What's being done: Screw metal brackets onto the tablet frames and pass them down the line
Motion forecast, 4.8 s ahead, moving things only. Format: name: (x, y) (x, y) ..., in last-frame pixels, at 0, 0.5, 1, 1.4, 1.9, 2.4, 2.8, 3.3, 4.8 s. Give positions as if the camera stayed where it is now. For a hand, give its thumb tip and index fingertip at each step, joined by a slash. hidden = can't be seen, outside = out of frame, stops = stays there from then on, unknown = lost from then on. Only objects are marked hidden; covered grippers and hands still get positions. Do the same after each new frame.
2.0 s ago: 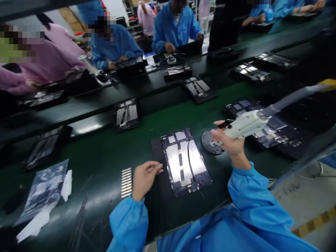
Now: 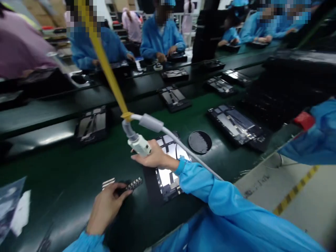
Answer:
white electric screwdriver: (140, 145) (218, 123) (209, 126) (209, 126) (164, 130) (151, 133) (151, 132) (152, 131) hidden
black and silver tablet frame: (169, 168) (169, 168) (169, 168) (169, 168) (169, 168) (169, 168) (169, 168) (169, 168) (164, 160)
strip of small metal brackets: (134, 184) (135, 184) (136, 184) (137, 183) (138, 182) (144, 182) hidden hidden (134, 184)
right hand: (131, 157)/(134, 154) (193, 131)/(196, 128) (193, 130)/(195, 128) (193, 131)/(196, 128) (144, 146)/(147, 140) (135, 147)/(139, 142) (133, 145)/(136, 141) (134, 145)/(137, 140) unknown

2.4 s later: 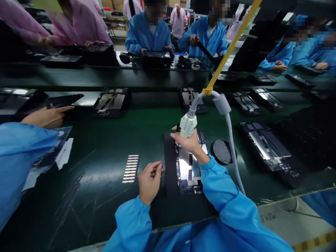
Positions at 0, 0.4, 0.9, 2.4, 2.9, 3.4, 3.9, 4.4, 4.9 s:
white electric screwdriver: (188, 126) (189, 124) (191, 125) hidden (215, 157) (201, 154) (264, 138) (253, 136) (250, 144)
black and silver tablet frame: (191, 165) (191, 165) (191, 165) (188, 154) (134, 110) (113, 101) stops
black and silver tablet frame: (190, 99) (190, 99) (190, 99) (190, 99) (190, 99) (178, 97) (192, 129) (194, 158) (198, 157)
strip of small metal brackets: (162, 169) hidden hidden (155, 167) stops
left hand: (161, 165)/(161, 163) (157, 168)/(162, 166) (158, 169)/(165, 166) (187, 186)/(186, 172) (127, 122)/(131, 115) (165, 113)/(170, 107) (166, 143)/(175, 129) (205, 192)/(212, 174) (196, 176)/(205, 170)

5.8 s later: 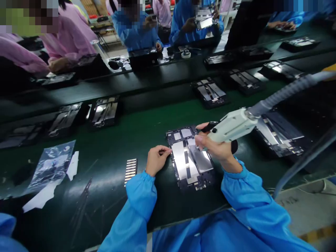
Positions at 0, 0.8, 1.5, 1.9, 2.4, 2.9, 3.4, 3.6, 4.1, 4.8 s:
white electric screwdriver: (232, 127) (173, 130) (169, 137) (259, 127) (235, 126) (235, 128) (227, 123) (184, 126) (182, 122) (168, 129)
left hand: (173, 150)/(170, 151) (172, 149)/(171, 149) (146, 174)/(144, 170) (154, 174)/(149, 174) (158, 174)/(150, 171) (157, 172)/(151, 173) (154, 173)/(156, 170) (161, 172)/(161, 167) (159, 164)/(160, 163) (153, 169)/(160, 168)
right hand: (195, 135)/(198, 127) (152, 144)/(156, 137) (156, 146)/(157, 139) (226, 132)/(228, 127) (214, 131)/(215, 127) (213, 131)/(215, 128) (192, 132)/(195, 125) (166, 136)/(169, 131) (160, 134)/(163, 129) (151, 141)/(155, 136)

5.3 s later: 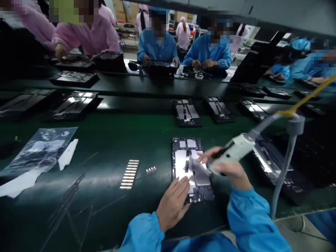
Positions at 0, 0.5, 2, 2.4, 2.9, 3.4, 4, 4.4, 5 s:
white electric screwdriver: (235, 150) (257, 178) hidden (263, 152) (251, 147) (248, 146) (239, 147) (189, 141) (188, 141)
black and silver tablet frame: (191, 169) (174, 157) (113, 107) stops
black and silver tablet frame: (186, 112) (186, 112) (180, 135) (189, 168) (198, 167) (194, 173) stops
left hand: (189, 199)/(193, 185) (160, 184)/(167, 172) (159, 146)/(169, 132) (194, 205)/(202, 185) (200, 188)/(212, 185) (173, 167)/(166, 164) (179, 162)/(175, 163) (178, 163)/(174, 159) (177, 162)/(174, 159)
right hand: (214, 168)/(206, 156) (246, 206)/(229, 190) unknown

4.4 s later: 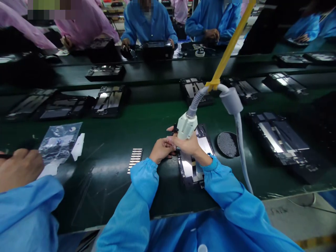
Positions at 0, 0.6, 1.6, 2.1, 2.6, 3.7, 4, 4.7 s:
white electric screwdriver: (186, 126) (186, 126) (219, 133) (254, 127) (246, 127) (196, 123) (194, 123) (189, 127)
strip of small metal brackets: hidden hidden (163, 157) (163, 159) (166, 158) (156, 159) stops
left hand: (179, 149)/(176, 146) (178, 148)/(175, 146) (159, 159)/(153, 157) (158, 163)/(153, 164) (162, 162)/(158, 156) (168, 163)/(170, 161) (166, 162)/(168, 160) (201, 186)/(207, 180)
right hand: (167, 138)/(168, 131) (167, 138)/(168, 131) (198, 138)/(199, 131) (231, 127)/(233, 124) (227, 128)/(228, 126) (174, 132)/(176, 127) (172, 132)/(175, 127) (168, 136)/(172, 132)

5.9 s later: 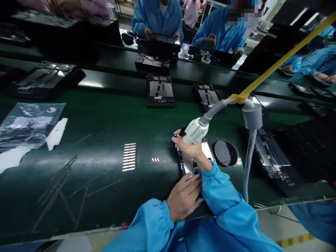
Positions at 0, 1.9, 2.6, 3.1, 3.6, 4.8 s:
white electric screwdriver: (195, 132) hidden hidden (276, 149) (264, 149) (274, 147)
black and silver tablet frame: (194, 161) hidden hidden (175, 90) stops
black and silver tablet frame: (160, 91) hidden hidden (190, 160) (198, 156) (194, 161)

